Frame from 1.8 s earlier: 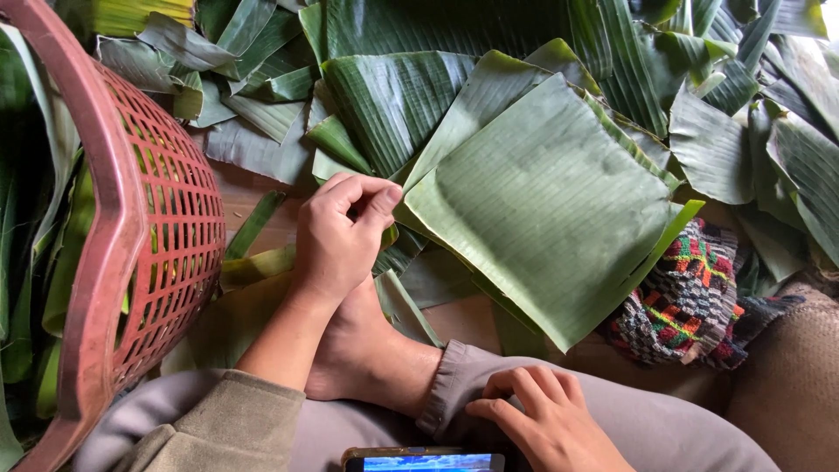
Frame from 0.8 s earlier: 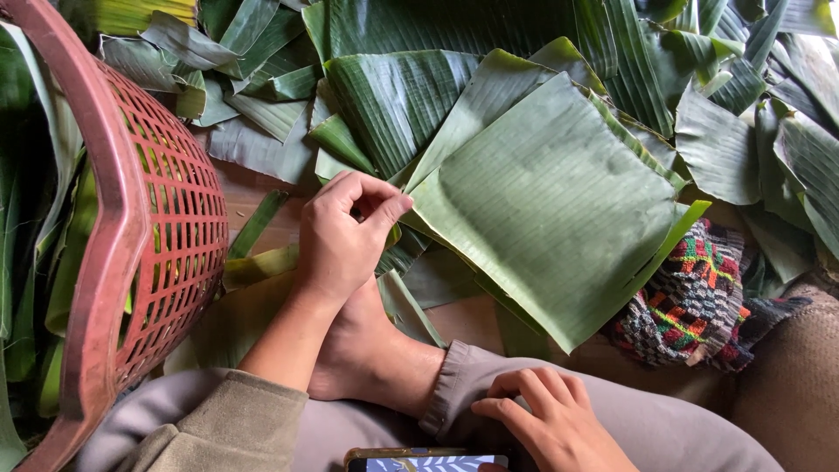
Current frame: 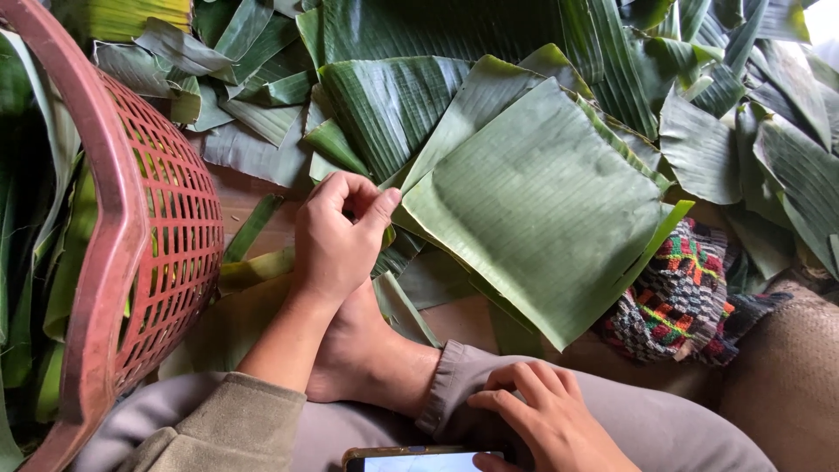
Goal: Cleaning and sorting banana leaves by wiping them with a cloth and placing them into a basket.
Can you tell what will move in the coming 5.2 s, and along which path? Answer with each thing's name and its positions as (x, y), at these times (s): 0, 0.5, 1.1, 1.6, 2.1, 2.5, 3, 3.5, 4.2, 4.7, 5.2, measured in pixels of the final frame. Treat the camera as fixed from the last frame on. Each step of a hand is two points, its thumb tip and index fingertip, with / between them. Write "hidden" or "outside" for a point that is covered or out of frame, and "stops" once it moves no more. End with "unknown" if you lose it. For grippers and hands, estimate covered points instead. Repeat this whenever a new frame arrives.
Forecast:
left hand: (391, 197)/(372, 208) (402, 202)/(388, 206) (379, 196)/(389, 180) (393, 201)/(387, 202) (375, 193)/(382, 176) (391, 195)/(388, 196) (383, 188)/(388, 180) (383, 193)/(385, 185) (378, 187)/(380, 194) (397, 196)/(388, 197) (380, 191)/(388, 182)
right hand: (478, 461)/(475, 401) (483, 467)/(471, 401) (439, 415)/(469, 399) (464, 410)/(455, 386) (469, 433)/(445, 394) (468, 427)/(434, 392) (444, 454)/(434, 383) (442, 440)/(429, 379) (461, 414)/(423, 378) (475, 422)/(428, 377) (479, 442)/(427, 376)

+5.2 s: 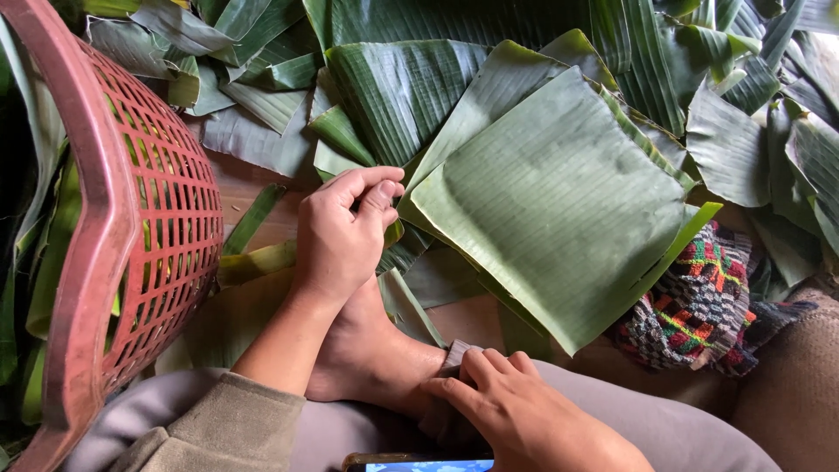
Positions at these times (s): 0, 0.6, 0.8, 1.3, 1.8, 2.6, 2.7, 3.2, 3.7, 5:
left hand: (390, 188)/(399, 180) (387, 193)/(394, 171) (385, 190)/(397, 171) (409, 201)/(393, 202) (395, 180)/(388, 201) (393, 186)/(392, 188) (384, 188)/(391, 180) (394, 186)/(392, 184) (390, 177)/(387, 196) (392, 188)/(396, 173)
right hand: (483, 454)/(432, 384) (463, 426)/(421, 381) (470, 431)/(422, 383) (482, 461)/(428, 384) (474, 441)/(429, 383) (466, 434)/(424, 378) (470, 438)/(423, 380) (465, 456)/(428, 381) (458, 470)/(426, 381) (437, 465)/(428, 377)

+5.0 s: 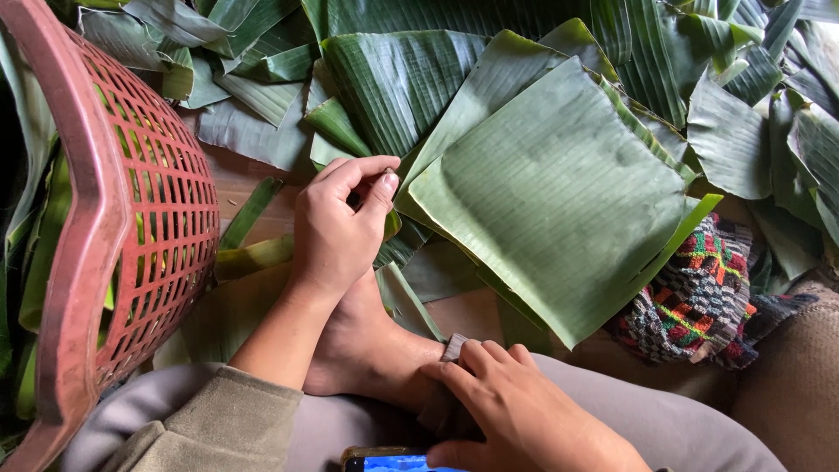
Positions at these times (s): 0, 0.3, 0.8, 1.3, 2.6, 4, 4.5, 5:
left hand: (390, 183)/(394, 168) (392, 181)/(396, 169) (396, 183)/(400, 174) (394, 183)/(402, 178) (390, 175)/(396, 173) (327, 141)/(325, 157) (244, 126)/(226, 169) (477, 282)/(452, 265)
right hand: (436, 462)/(427, 374) (464, 427)/(423, 373) (476, 468)/(432, 377) (463, 466)/(430, 376) (457, 459)/(428, 379) (447, 425)/(445, 358) (451, 418)/(450, 356) (532, 293)/(514, 282)

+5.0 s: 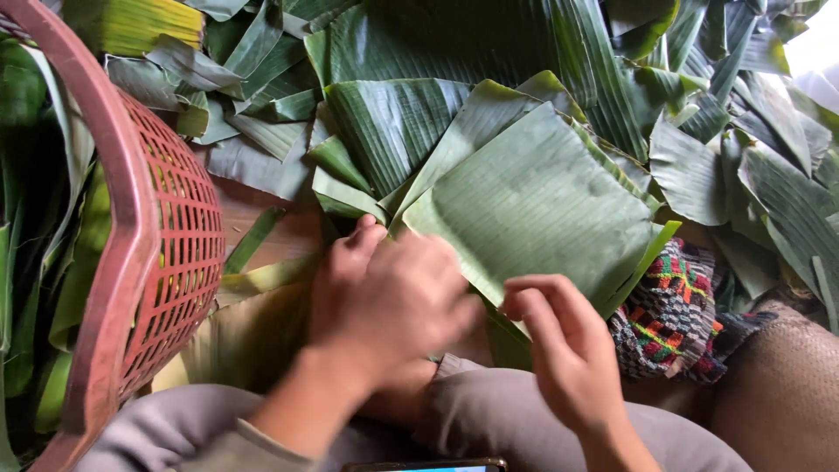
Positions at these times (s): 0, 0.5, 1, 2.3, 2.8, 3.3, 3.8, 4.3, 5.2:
pale green square banana leaf: (535, 220) (535, 220) (535, 220) (535, 220) (535, 220) (535, 220) (535, 220) (548, 225) (550, 231)
pale banana leaf with yellow-green edge: (476, 126) (476, 126) (476, 126) (476, 126) (476, 126) (476, 126) (476, 126) (494, 118) (496, 135)
left hand: (472, 293)/(448, 277) (486, 322)/(483, 301) (481, 300)/(473, 295) (523, 360)/(503, 351) (526, 370)/(516, 365) (506, 313)/(496, 300) (418, 221)/(389, 177) (421, 223)/(422, 193) (407, 228)/(429, 191)
right hand: (523, 303)/(506, 293) (444, 311)/(478, 308) (480, 296)/(486, 271) (553, 309)/(512, 342) (596, 296)/(528, 317) (531, 311)/(520, 298) (522, 332)/(545, 341) (489, 390)/(493, 396) (473, 400)/(459, 401)

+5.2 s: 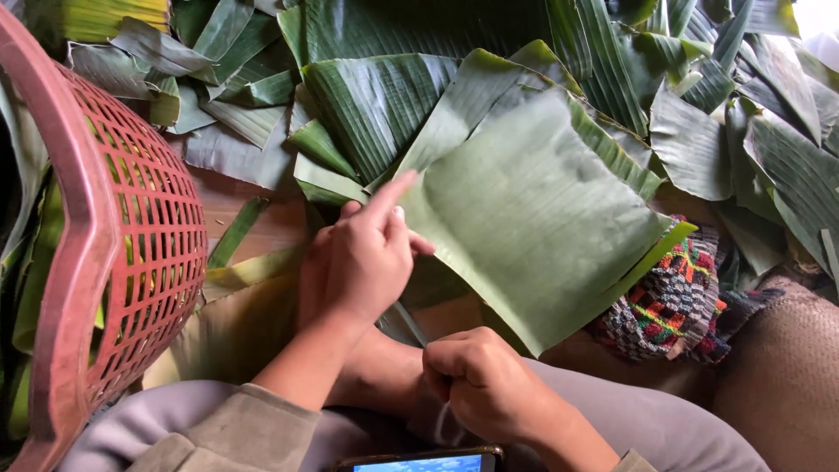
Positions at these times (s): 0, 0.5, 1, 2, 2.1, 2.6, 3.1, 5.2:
pale green square banana leaf: (537, 220) (540, 231) (571, 98) (571, 201) (618, 197) (573, 236) (525, 123) outside
multicolored knitted cloth: (663, 296) (663, 296) (663, 296) (786, 201) (575, 193) (692, 195) (684, 278) outside
left hand: (392, 219)/(414, 180) (428, 237)/(418, 211) (394, 198)/(415, 240) (455, 263)/(439, 272) (400, 222)/(410, 227) (432, 256)/(422, 261) (374, 230)/(370, 223) (445, 241)/(450, 225)
right hand: (466, 394)/(451, 397) (465, 394)/(445, 397) (450, 404)/(436, 409) (784, 199)/outside (587, 235)/(586, 181) (628, 206)/(655, 179) (662, 281)/(704, 246) (598, 234)/(565, 213)

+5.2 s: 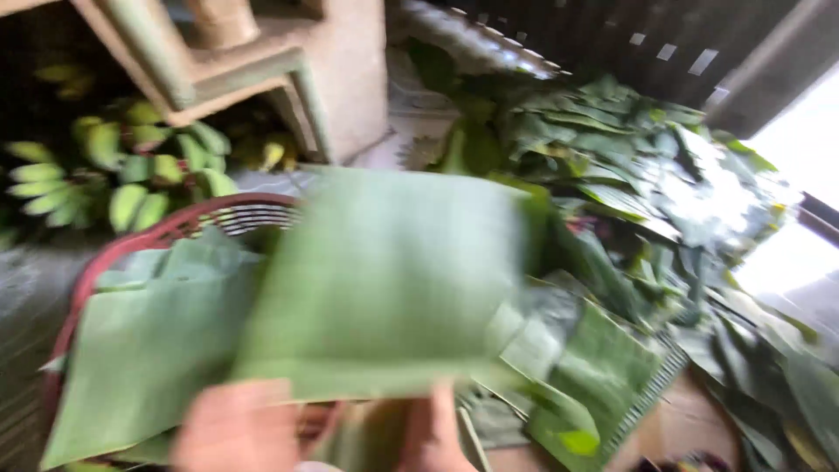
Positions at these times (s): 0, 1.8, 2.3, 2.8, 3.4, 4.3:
pale green square banana leaf: (391, 282) (52, 392) stops
multicolored knitted cloth: (682, 464) hidden hidden (561, 453) (593, 469) outside
pale banana leaf with yellow-green edge: (535, 334) (507, 357) (499, 388) (515, 389) (494, 336) (513, 336)
left hand: (386, 385)/(390, 377) (511, 447)/(520, 437) (363, 416)/(369, 393) (387, 401)/(380, 372) (388, 382)/(389, 392) (400, 398)/(390, 423)

